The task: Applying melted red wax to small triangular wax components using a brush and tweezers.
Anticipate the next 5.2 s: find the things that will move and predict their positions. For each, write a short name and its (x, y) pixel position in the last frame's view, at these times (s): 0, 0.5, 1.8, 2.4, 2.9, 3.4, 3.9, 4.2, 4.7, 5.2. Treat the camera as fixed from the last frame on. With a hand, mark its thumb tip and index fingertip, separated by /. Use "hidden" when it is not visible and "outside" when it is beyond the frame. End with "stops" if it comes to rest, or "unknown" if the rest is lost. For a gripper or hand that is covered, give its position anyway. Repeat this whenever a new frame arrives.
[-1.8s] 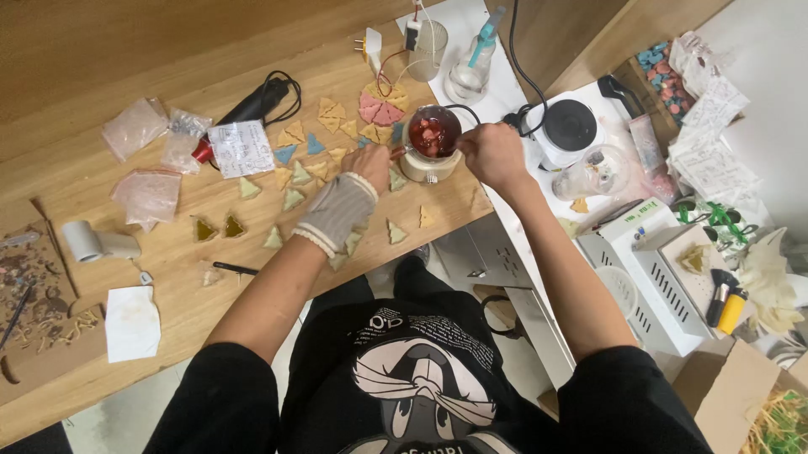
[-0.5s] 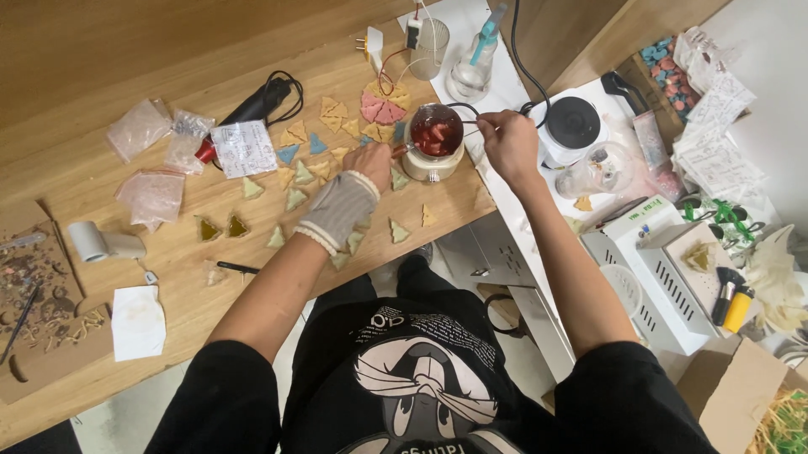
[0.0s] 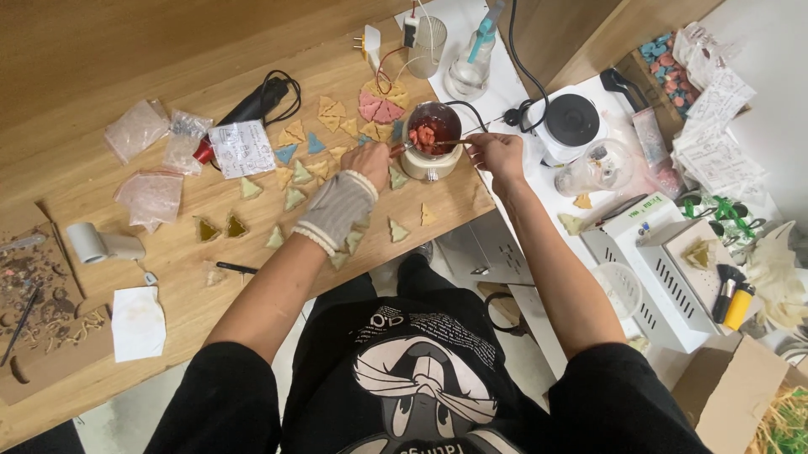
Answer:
long brass spoon: (457, 143) (461, 116) (447, 135) stops
black tweezers: (237, 267) (237, 267) (237, 267) (237, 267) (237, 267) (223, 259) (327, 221) (444, 201) (483, 193) (414, 201)
clear tree-shaped mold: (481, 197) (481, 197) (481, 197) (481, 197) (481, 197) (481, 197) (481, 197) (478, 200) (473, 206) (390, 214)
left hand: (387, 162)/(386, 163) (387, 163)/(385, 162) (471, 224)/(462, 219) (476, 230)/(471, 225) (209, 218)/(203, 215) (243, 253)/(235, 267) (325, 254)/(322, 252) (390, 237)/(378, 226) (385, 238)/(379, 230) (384, 210)/(392, 195)
right hand: (477, 138)/(469, 139) (479, 119)/(475, 114) (624, 326)/(618, 326) (655, 280)/(657, 271) (475, 181)/(469, 174) (365, 218)/(366, 211) (357, 228)/(366, 213) (449, 183)/(437, 194) (470, 197)/(485, 199) (395, 219)/(397, 200)

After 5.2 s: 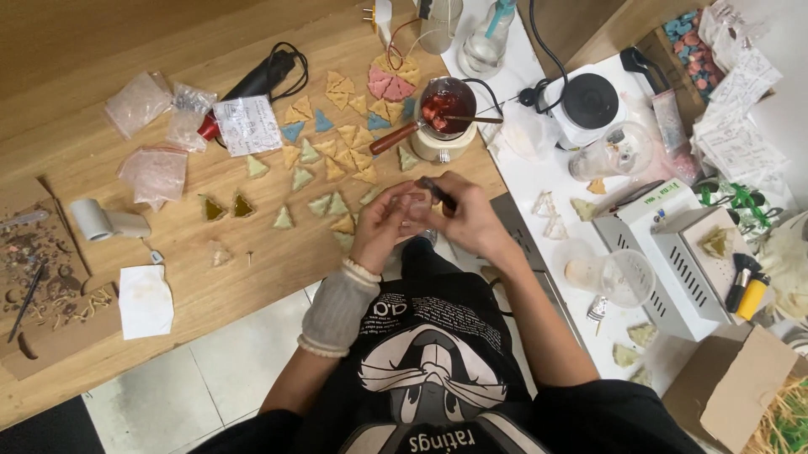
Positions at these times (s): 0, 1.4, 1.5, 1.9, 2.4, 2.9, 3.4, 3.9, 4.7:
black tweezers: (439, 193) (467, 83) (471, 83) (478, 87) (477, 92) (483, 88) (478, 154) (481, 158) (488, 157)
clear tree-shaped mold: (414, 206) (382, 216) (383, 216) (387, 216) (389, 218) (395, 194) (410, 161) (410, 165) (412, 171)
left hand: (407, 201)/(415, 186) (395, 224)/(389, 204) (395, 225)/(389, 205) (400, 224)/(395, 205) (403, 224)/(398, 205) (405, 208)/(400, 173) (411, 174)/(406, 133) (415, 184)/(409, 139) (420, 190)/(418, 145)
right hand: (421, 211)/(423, 191) (461, 81)/(465, 86) (471, 76)/(472, 83) (476, 82)/(477, 90) (473, 90)/(474, 90) (482, 82)/(482, 83) (480, 153)/(473, 145) (481, 157)/(476, 145) (491, 156)/(486, 148)

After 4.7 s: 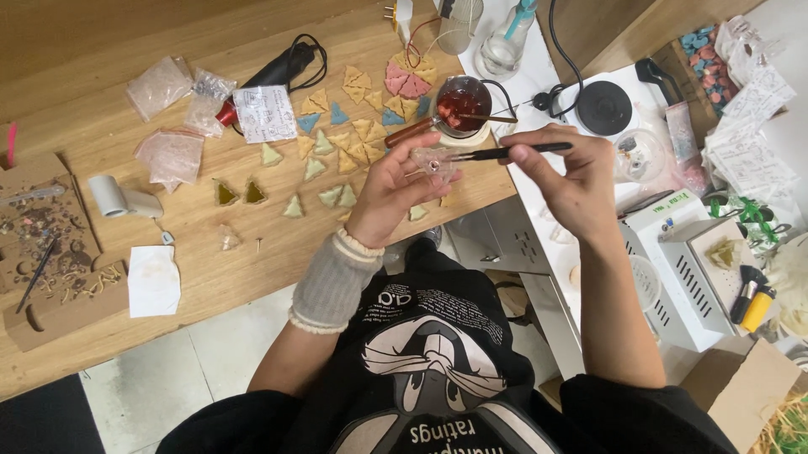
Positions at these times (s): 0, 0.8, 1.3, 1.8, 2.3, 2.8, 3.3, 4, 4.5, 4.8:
long brass spoon: (487, 117) (486, 121) (493, 121) (508, 113) (506, 119) (507, 117) (509, 101) (490, 107) (499, 108) (503, 110)
black tweezers: (511, 151) (521, 118) (540, 126) (563, 133) (598, 135) (599, 139) (564, 119) (530, 141) (536, 142) (544, 124)
clear tree-shaped mold: (431, 164) (412, 169) (423, 164) (430, 140) (438, 119) (443, 118) (434, 123) (263, 218) (286, 228) (286, 228)
left hand: (440, 181)/(439, 138) (420, 186)/(416, 157) (428, 177)/(425, 150) (432, 154)/(428, 129) (439, 134)/(436, 108) (441, 133)/(440, 105) (433, 139)/(431, 114) (256, 227)/(253, 217) (258, 233)/(234, 224) (239, 237)/(221, 235)
right hand: (515, 150)/(509, 142) (509, 114)/(515, 126) (526, 119)/(526, 132) (546, 112)/(540, 129) (566, 117)/(563, 141) (566, 120)/(568, 138) (547, 105)/(540, 121) (520, 111)/(516, 126) (525, 111)/(520, 126) (529, 111)/(523, 124)

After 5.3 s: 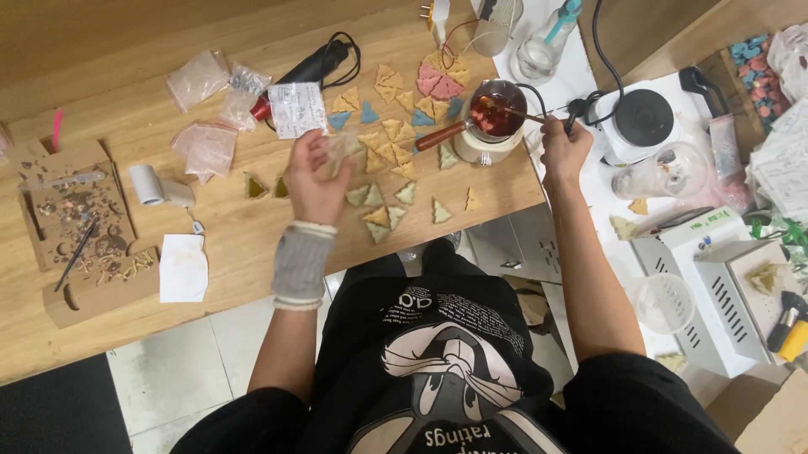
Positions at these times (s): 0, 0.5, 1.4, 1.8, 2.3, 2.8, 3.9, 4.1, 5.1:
long brass spoon: (524, 115) (552, 98) (539, 98) (516, 112) (529, 102) (523, 111) (514, 102) stops
black tweezers: (566, 129) (606, 139) (576, 112) (552, 109) (566, 109) (562, 104) (494, 81) (509, 77) (496, 87)
clear tree-shaped mold: (338, 148) (474, 108) (452, 117) (432, 129) (431, 130) (429, 129) (436, 122) stops
left hand: (353, 159)/(322, 130) (474, 126)/(461, 79) (450, 136)/(433, 88) (433, 151)/(415, 103) (432, 150)/(414, 105) (430, 148)/(414, 104) stops
right hand: (552, 117)/(544, 130) (596, 105)/(588, 123) (563, 101)/(570, 110) (536, 112)/(535, 120) (552, 104)/(556, 113) (550, 104)/(560, 113) (480, 86)/(486, 97) (496, 80)/(500, 92) (488, 90)/(487, 88)

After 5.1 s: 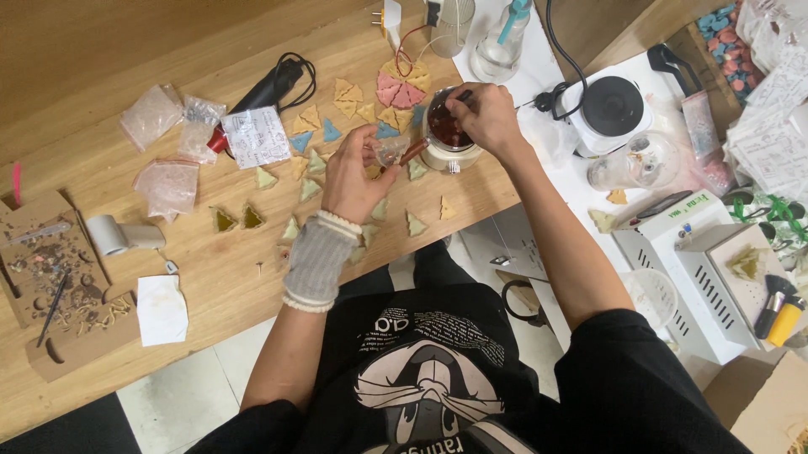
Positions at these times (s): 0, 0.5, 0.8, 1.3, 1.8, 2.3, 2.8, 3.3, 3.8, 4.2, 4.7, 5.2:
black tweezers: (460, 98) (480, 92) (487, 96) (500, 113) (505, 110) (483, 94) (470, 89) (487, 88) (457, 175) (465, 179) (461, 177) (448, 184)
clear tree-shaped mold: (389, 151) (390, 151) (396, 158) (404, 168) (389, 180) (386, 169) (386, 167) (391, 165) (403, 179) (401, 191) stops
left hand: (397, 168)/(373, 126) (398, 169)/(374, 127) (403, 172)/(382, 131) (413, 182)/(392, 135) (406, 191)/(382, 138) (399, 185)/(374, 137) (398, 183)/(373, 136) (406, 180)/(381, 133) (420, 189)/(389, 132) (418, 196)/(388, 140) (422, 203)/(391, 144) (425, 206)/(393, 146)
right hand: (451, 103)/(450, 100) (469, 92)/(469, 95) (477, 94)/(477, 96) (509, 103)/(502, 104) (516, 103)/(511, 98) (474, 100)/(472, 92) (460, 98)/(461, 94) (489, 86)/(485, 86) (457, 181)/(459, 168) (469, 182)/(471, 170) (461, 181)/(463, 169) (444, 195)/(447, 178)

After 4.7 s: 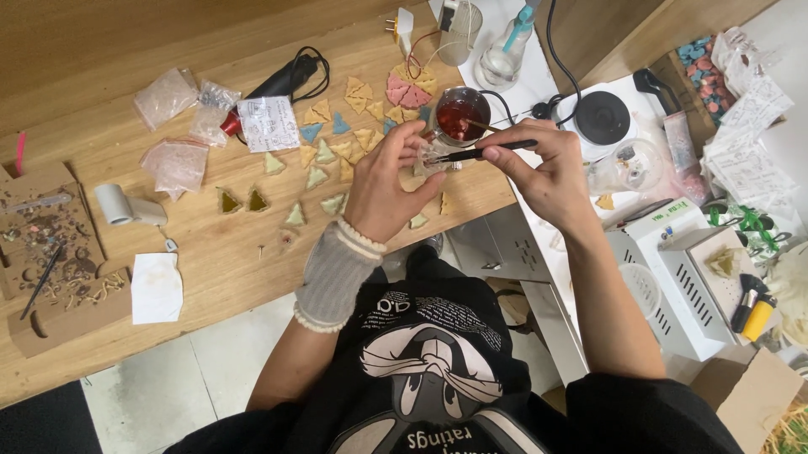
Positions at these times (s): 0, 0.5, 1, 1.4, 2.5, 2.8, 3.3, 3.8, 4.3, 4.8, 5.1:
black tweezers: (482, 151) (474, 152) (474, 150) (479, 148) (427, 158) (469, 147) (567, 186) (558, 209) (461, 202) (523, 144) (531, 135)
clear tree-shaped mold: (431, 158) (433, 158) (429, 158) (430, 157) (220, 242) (226, 246) (241, 246) stops
clear tree-shaped mold: (546, 217) (546, 217) (546, 217) (546, 217) (546, 217) (550, 214) (555, 209) (560, 205) (445, 195) (407, 197) (413, 189)
left hand: (443, 177)/(419, 120) (445, 180)/(421, 122) (438, 177)/(416, 120) (438, 177)/(416, 121) (229, 244)/(210, 240) (239, 243)/(207, 238) (375, 180)/(353, 159) (401, 181)/(390, 165) (439, 187)/(442, 167) (395, 185)/(398, 169) (404, 192)/(395, 186)
right hand: (483, 154)/(484, 144) (470, 162)/(473, 147) (473, 154)/(476, 142) (480, 150)/(482, 138) (435, 154)/(427, 151) (476, 144)/(469, 139) (580, 173)/(561, 178) (550, 221)/(559, 217) (443, 212)/(453, 176) (499, 135)/(514, 153) (519, 123)/(515, 139)

